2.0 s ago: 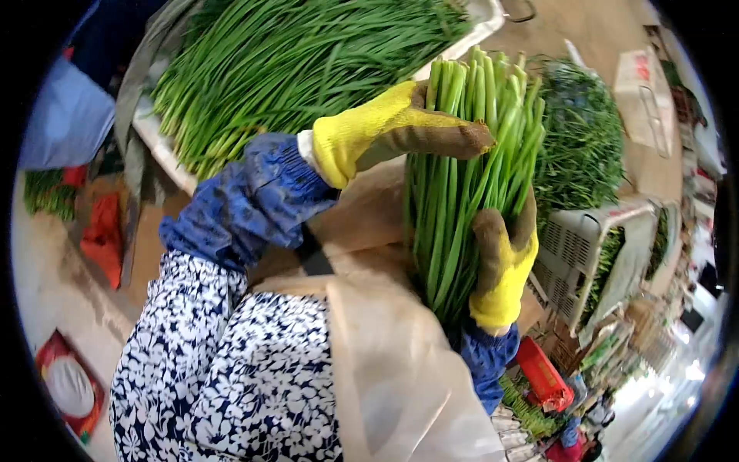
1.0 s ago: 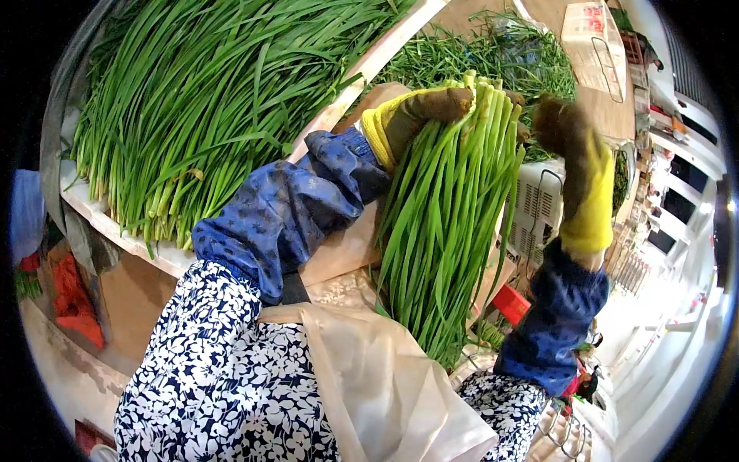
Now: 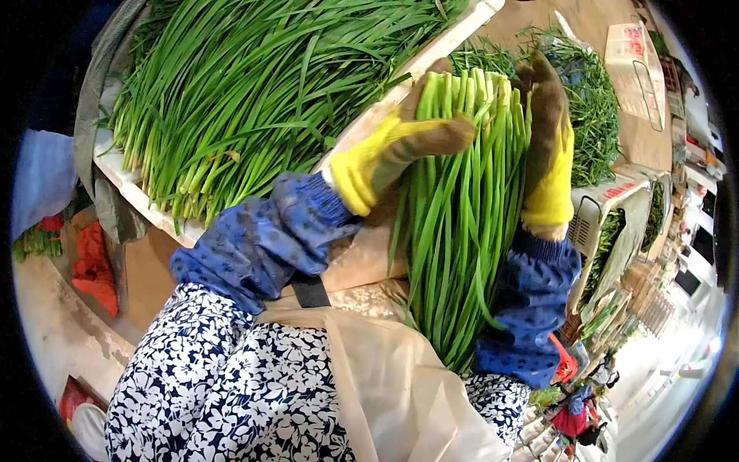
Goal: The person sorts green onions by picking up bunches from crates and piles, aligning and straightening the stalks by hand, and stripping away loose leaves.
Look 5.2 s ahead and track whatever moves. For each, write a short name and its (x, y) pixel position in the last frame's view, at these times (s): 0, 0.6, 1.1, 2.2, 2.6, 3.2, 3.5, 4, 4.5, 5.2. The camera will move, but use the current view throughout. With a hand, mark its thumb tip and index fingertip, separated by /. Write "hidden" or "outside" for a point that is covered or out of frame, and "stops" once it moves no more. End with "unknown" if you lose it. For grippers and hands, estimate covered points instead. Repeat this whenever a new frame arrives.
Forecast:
bunch of green onions: (464, 202) (491, 225) (509, 267) (550, 433) (508, 333) (517, 331) (508, 332) (513, 323) (513, 325) (526, 337)
left hand: (458, 114)/(455, 77) (474, 105)/(481, 101) (438, 177)/(443, 144) (566, 385)/(570, 377) (514, 304)/(521, 289) (510, 305)/(515, 295) (498, 310)/(523, 315) (531, 297)/(539, 285) (554, 276)/(558, 268) (533, 328)/(549, 325)
right hand: (547, 86)/(528, 66) (566, 157)/(559, 125) (435, 269)/(531, 210) (544, 404)/(576, 404) (489, 324)/(516, 326) (502, 324)/(523, 325) (513, 327)/(523, 324) (522, 319)/(518, 317) (518, 319)/(518, 318) (499, 320)/(518, 323)

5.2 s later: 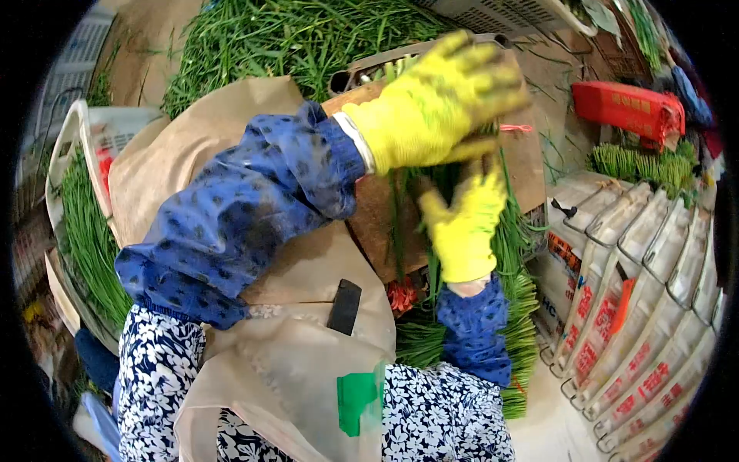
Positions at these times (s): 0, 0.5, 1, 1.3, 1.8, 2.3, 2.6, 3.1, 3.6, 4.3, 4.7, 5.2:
bunch of green onions: (460, 173) (450, 182) (453, 187) (450, 177) (387, 228) (97, 265) stops
bunch of green onions: hidden hidden hidden hidden hidden hidden hidden (104, 312) (102, 305) (95, 339) (98, 335) (85, 328)
left hand: (486, 132)/(510, 93) (431, 135)/(473, 136) (417, 186)/(445, 184) (407, 183)/(439, 182) (281, 253)/(281, 231) (118, 343)/(106, 343) (147, 332)/(125, 335) (140, 332)/(125, 334) (146, 330)/(128, 326) (111, 359)/(96, 354) (125, 351)/(103, 344) (115, 350)/(101, 348)
right hand: (431, 179)/(474, 146) (482, 154)/(502, 138) (485, 154)/(493, 129) (493, 152)/(495, 124) (445, 183)/(492, 150) (135, 238)/(129, 160) (87, 309)/(66, 307) (131, 323)/(113, 339) (126, 321)/(108, 319) (109, 333)/(95, 341) (99, 329)/(91, 336) (106, 345)/(96, 355)

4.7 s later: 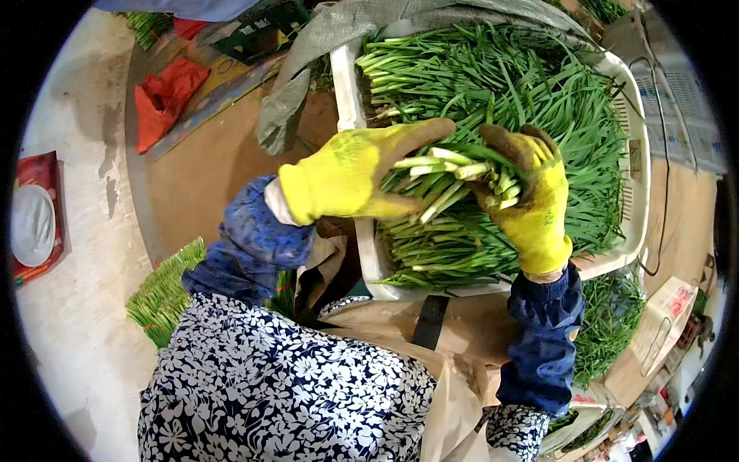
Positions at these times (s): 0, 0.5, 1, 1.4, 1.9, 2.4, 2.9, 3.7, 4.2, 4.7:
bunch of green onions: (479, 173) (511, 159) (567, 161) (635, 213) (644, 244) (674, 364) (526, 387) (506, 328) (534, 360) (500, 311)
left hand: (416, 205)/(444, 124) (437, 204)/(448, 132) (433, 211)/(454, 154) (410, 197)/(431, 158) (495, 179)/(523, 127) (647, 137)/(663, 76) (485, 380)/(520, 358) (405, 261)/(384, 251) (459, 372)/(464, 363) (427, 334)/(442, 311)
right hand: (481, 181)/(486, 137) (461, 199)/(462, 135) (492, 211)/(513, 146) (690, 263)/(697, 246) (681, 318)/(687, 296) (645, 389)/(657, 364) (590, 391)/(603, 359) (582, 364)/(586, 353) (587, 378)/(597, 361) (578, 357)/(578, 352)

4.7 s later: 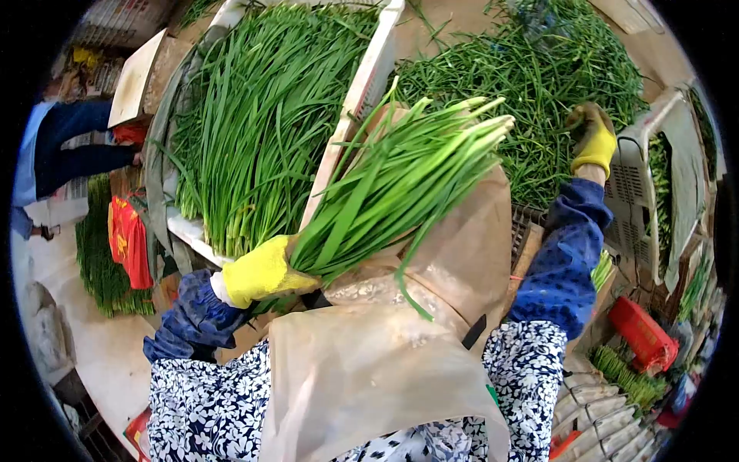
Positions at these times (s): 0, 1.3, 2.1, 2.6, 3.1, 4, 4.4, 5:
bunch of green onions: (387, 191) (415, 199) (381, 191) (391, 199) (386, 204) (365, 202) (391, 201) (390, 192)
left hand: (319, 287)/(332, 255) (313, 297)/(320, 245) (317, 287)/(328, 272) (310, 293)/(319, 281) (304, 286)/(307, 278) (312, 281)/(319, 270) (313, 286)/(319, 268) (321, 286)/(328, 241)
right hand: (581, 95)/(580, 93) (483, 55)/(478, 56) (454, 123)/(458, 109) (537, 92)/(540, 79) (525, 104)/(528, 99) (446, 199)/(437, 178) (519, 123)/(542, 103) (481, 109)/(473, 103)

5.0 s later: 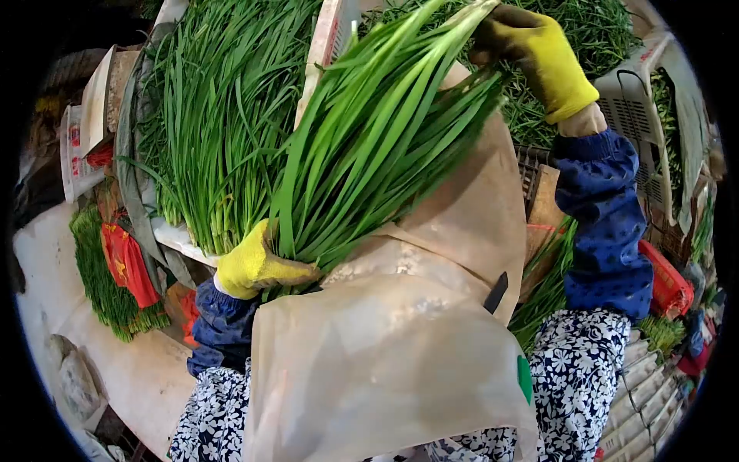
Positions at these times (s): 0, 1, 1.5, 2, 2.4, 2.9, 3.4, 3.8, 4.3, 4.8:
bunch of green onions: (375, 150) (375, 159) (384, 162) (354, 152) outside (526, 51) (608, 117) (335, 151) (330, 168) (372, 172)
left hand: (315, 275)/(315, 219) (320, 277)/(320, 239) (316, 277)/(310, 250) (272, 253)/(280, 203) outside (471, 123)/(494, 56) (337, 49)/outside (216, 142)/(294, 51) (253, 113)/(308, 33) (294, 86)/(344, 43)
right hand: (471, 36)/(460, 32) (489, 93)/(483, 84) (547, 62)/(543, 58) (527, 174)/(476, 176) (555, 91)/(361, 70) (569, 59)/(518, 20) (596, 192)/(555, 145) (388, 238)/(418, 127) (199, 26)/(200, 9) (339, 62)/(340, 30)

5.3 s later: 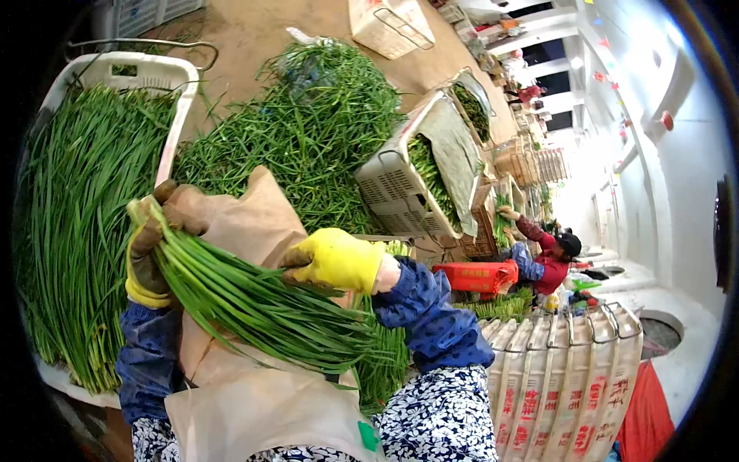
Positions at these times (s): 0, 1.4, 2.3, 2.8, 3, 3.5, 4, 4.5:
bunch of green onions: (254, 300) (256, 259) (274, 176) (288, 229) (290, 227) (292, 232) (292, 235) (287, 224)
left hand: (151, 223)/(170, 183) (155, 218)/(167, 194) (353, 261)/(372, 249) (331, 325)/(338, 310) (326, 328)/(327, 318) (329, 321)/(325, 313) (324, 326)/(324, 319) (323, 322)/(330, 307)
right hand: (290, 279)/(284, 268) (181, 291)/(193, 212) (459, 279)/(459, 224) (391, 256)/(381, 228) (310, 258)/(306, 233) (341, 211)/(343, 193) (312, 261)/(305, 246) (291, 239)/(287, 218)

